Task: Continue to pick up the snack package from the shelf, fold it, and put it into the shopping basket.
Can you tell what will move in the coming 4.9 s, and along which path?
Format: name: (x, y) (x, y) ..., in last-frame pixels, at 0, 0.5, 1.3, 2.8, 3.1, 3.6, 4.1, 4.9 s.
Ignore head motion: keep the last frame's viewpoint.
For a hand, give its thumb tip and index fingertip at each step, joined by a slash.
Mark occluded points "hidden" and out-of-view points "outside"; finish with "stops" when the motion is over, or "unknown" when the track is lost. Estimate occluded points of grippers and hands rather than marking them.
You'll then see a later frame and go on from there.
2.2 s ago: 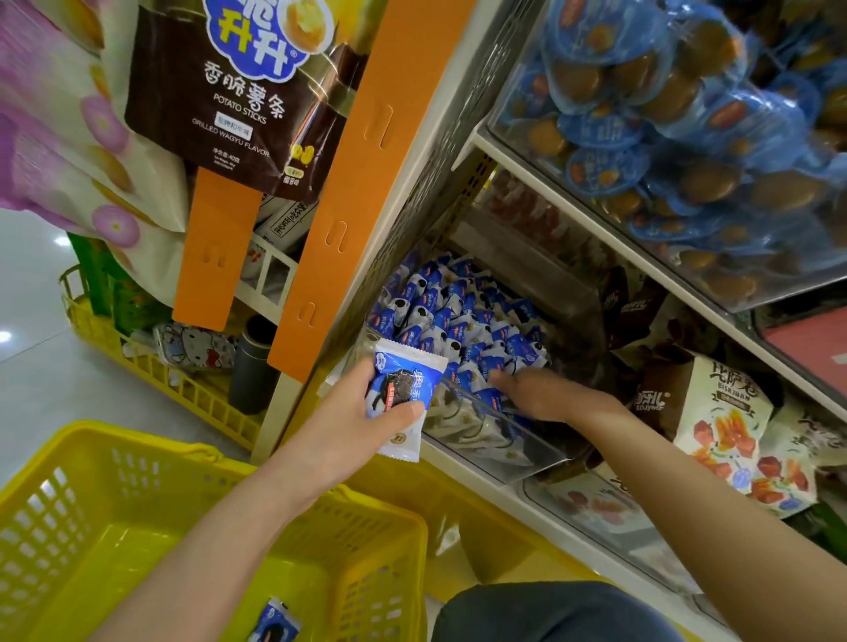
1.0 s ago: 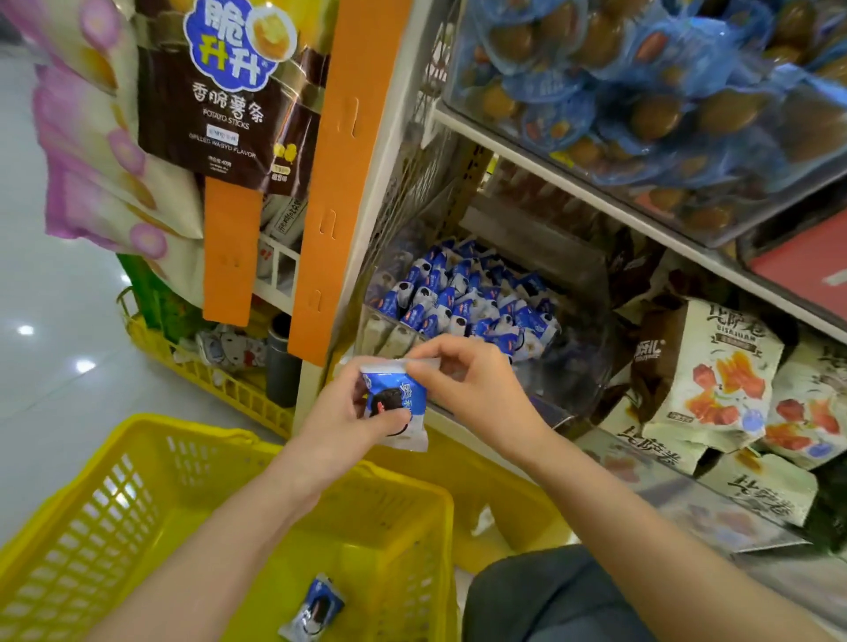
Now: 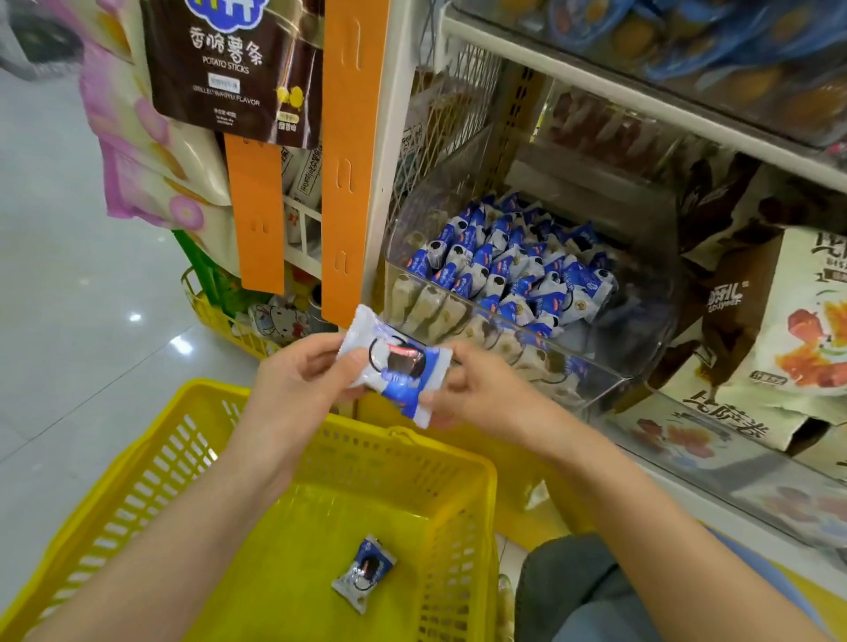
blue and white cookie packet: (394, 365) (364, 443) (334, 371) (348, 413) (346, 409) (350, 403) (449, 339) (591, 318)
left hand: (365, 349)/(372, 334) (346, 387)/(362, 401) (326, 363)/(354, 363) (320, 383)/(337, 365) (315, 383)/(336, 370) (368, 415)/(374, 367) (444, 352)/(445, 319) (464, 287)/(480, 284)
right hand: (416, 398)/(421, 361) (348, 384)/(351, 392) (347, 415)/(349, 407) (332, 413)/(336, 383) (342, 404)/(341, 375) (369, 385)/(368, 338) (449, 335)/(460, 328) (579, 304)/(601, 300)

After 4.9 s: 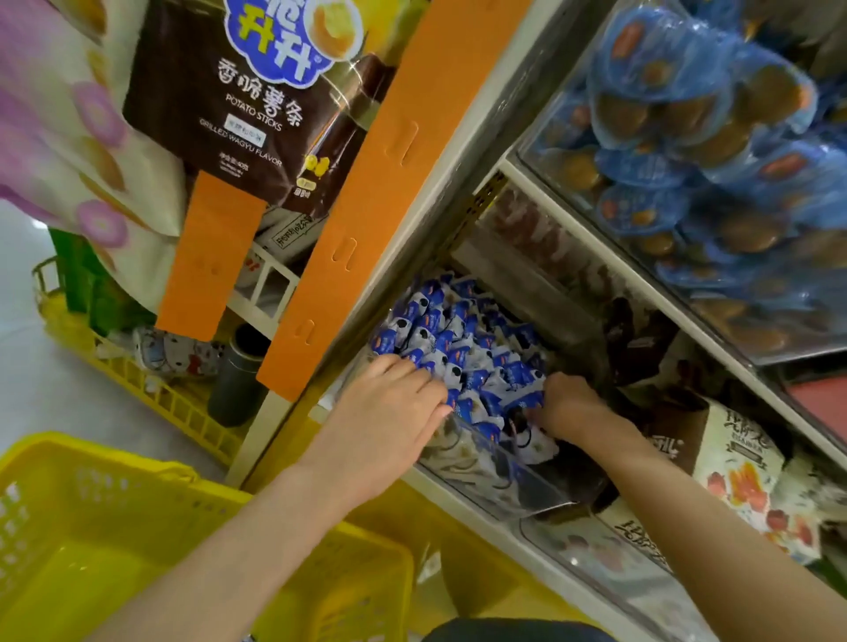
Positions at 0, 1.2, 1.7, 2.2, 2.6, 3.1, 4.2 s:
blue and white cookie packet: hidden hidden hidden (507, 389) (473, 366) (420, 354) (546, 369)
left hand: (455, 402)/(457, 387) (447, 421)/(449, 419) (406, 404)/(417, 385) (431, 397)/(431, 390) (490, 346)/(471, 328) (434, 335)/(430, 327) (463, 388)/(464, 346)
right hand: (524, 406)/(541, 405) (498, 386)/(487, 371) (486, 394)/(485, 374) (500, 364)/(502, 368) (480, 329)/(485, 329) (519, 412)/(529, 385) (542, 350)/(544, 348)

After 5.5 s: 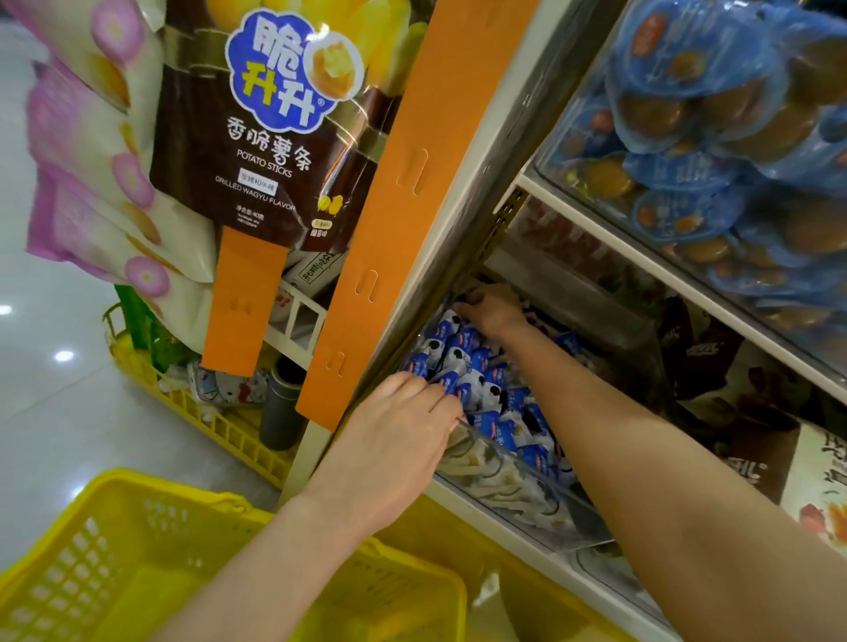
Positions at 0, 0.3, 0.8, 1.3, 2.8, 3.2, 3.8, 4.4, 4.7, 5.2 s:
blue and white cookie packet: hidden (470, 301) (446, 441) (356, 565) (421, 454) (422, 458) (425, 458) (423, 487) (404, 499) (378, 555)
left hand: (455, 441)/(464, 432) (459, 430)/(466, 424) (439, 440)/(441, 423) (346, 487)/(341, 516) (419, 431)/(419, 416) (422, 427)/(425, 418) (426, 430)/(429, 421) (424, 458)/(425, 440) (414, 475)/(410, 452) (365, 476)/(372, 513)
right hand: (453, 301)/(464, 306) (483, 279)/(476, 288) (480, 402)/(486, 424) (352, 496)/(355, 519) (532, 399)/(534, 405) (514, 401)/(532, 404) (551, 456)/(575, 451) (546, 396)/(564, 381) (422, 443)/(414, 455) (381, 502)/(390, 505)

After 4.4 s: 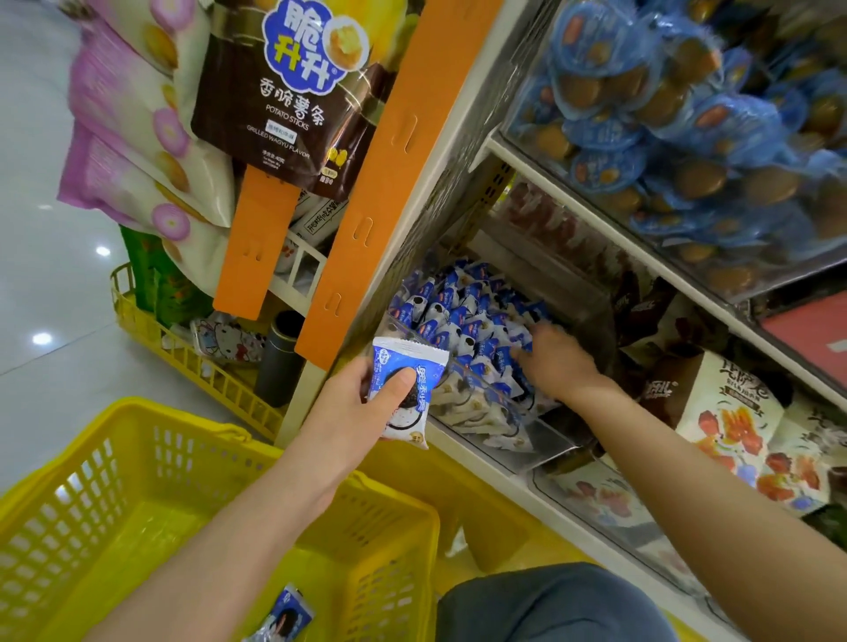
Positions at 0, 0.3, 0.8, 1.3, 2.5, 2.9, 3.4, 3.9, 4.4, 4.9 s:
blue and white cookie packet: (404, 389) (388, 400) (365, 448) (374, 396) (355, 467) (351, 455) (347, 400) (357, 416) (355, 431) (352, 446)
left hand: (406, 364)/(407, 355) (397, 380)/(394, 366) (356, 388)/(361, 416) (362, 406)/(345, 387) (355, 402)/(366, 404) (354, 393)/(360, 422) (320, 375)/(364, 414) (352, 397)/(369, 390) (371, 423)/(355, 404) (346, 410)/(340, 420)
right hand: (513, 345)/(530, 336) (404, 354)/(398, 367) (369, 406)/(376, 411) (400, 390)/(403, 391) (350, 415)/(356, 426) (359, 409)/(361, 420) (367, 409)/(367, 408) (387, 380)/(376, 391) (368, 396)/(372, 423) (359, 404)/(358, 420)

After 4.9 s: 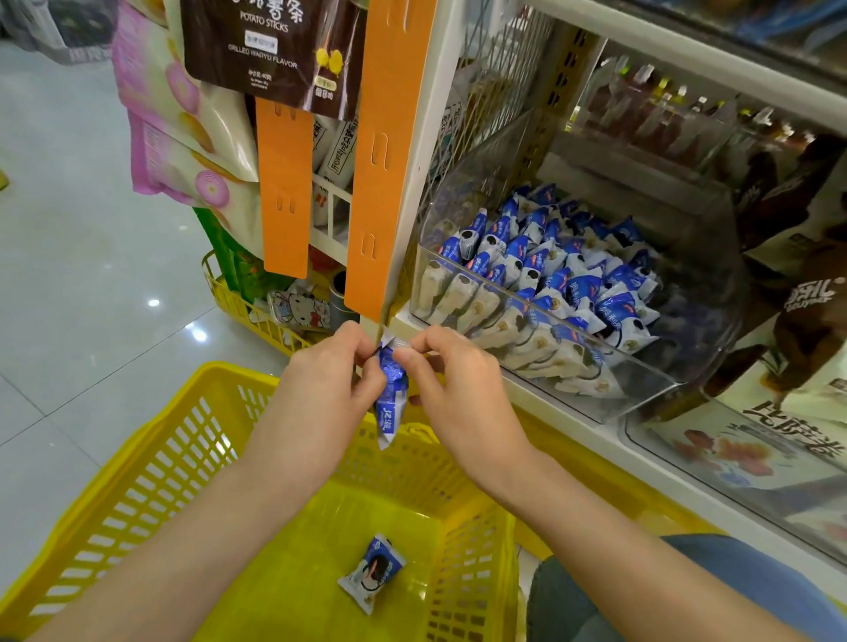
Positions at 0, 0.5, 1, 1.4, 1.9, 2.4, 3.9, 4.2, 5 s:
blue and white cookie packet: (389, 390) (385, 369) (394, 341) (404, 367) (379, 320) (389, 318) (388, 288) (401, 273) (546, 181)
blue and white cookie packet: hidden hidden hidden hidden hidden hidden (532, 167) (412, 326) (387, 297)
left hand: (382, 353)/(375, 364) (364, 364)/(377, 330) (413, 357)/(415, 340) (402, 361)/(409, 341) (387, 334)/(378, 330) (390, 322)/(385, 308) (388, 259)/(400, 271) (427, 295)/(438, 283) (406, 270)/(413, 249)
right hand: (391, 344)/(393, 362) (386, 354)/(374, 330) (377, 372)/(397, 305) (423, 317)/(417, 329) (396, 340)/(395, 315) (410, 329)/(421, 315) (550, 147)/(556, 155) (429, 292)/(428, 294) (555, 156)/(576, 168)

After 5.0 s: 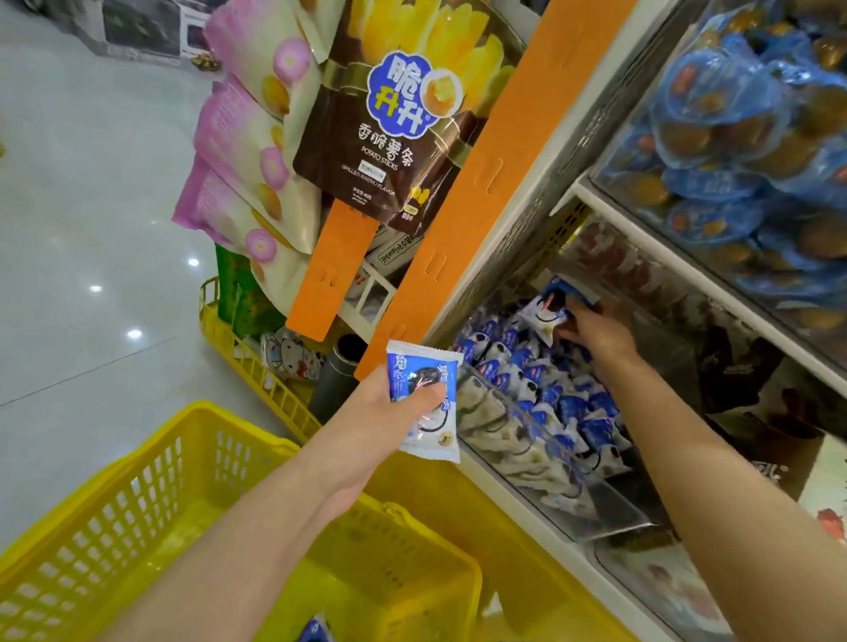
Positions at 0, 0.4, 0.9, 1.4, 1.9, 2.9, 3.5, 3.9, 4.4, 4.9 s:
blue and white cookie packet: (423, 400) (431, 396) (435, 405) (403, 442) (384, 479) (408, 460) (400, 482) (400, 490) (415, 436) (409, 429)
left hand: (448, 383)/(452, 360) (450, 384)/(460, 376) (455, 393)/(455, 389) (420, 440)/(421, 405) (387, 411)/(392, 436) (385, 410)/(409, 420) (407, 426)/(407, 446) (403, 425)/(410, 452) (382, 407)/(417, 460) (404, 422)/(424, 426)
right hand: (566, 293)/(578, 302) (509, 309)/(522, 313) (526, 287)/(532, 292) (418, 416)/(416, 418) (399, 432)/(397, 447) (407, 499)/(408, 466) (408, 435)/(411, 451) (410, 438)/(410, 445) (438, 429)/(437, 432) (446, 414)/(432, 407)

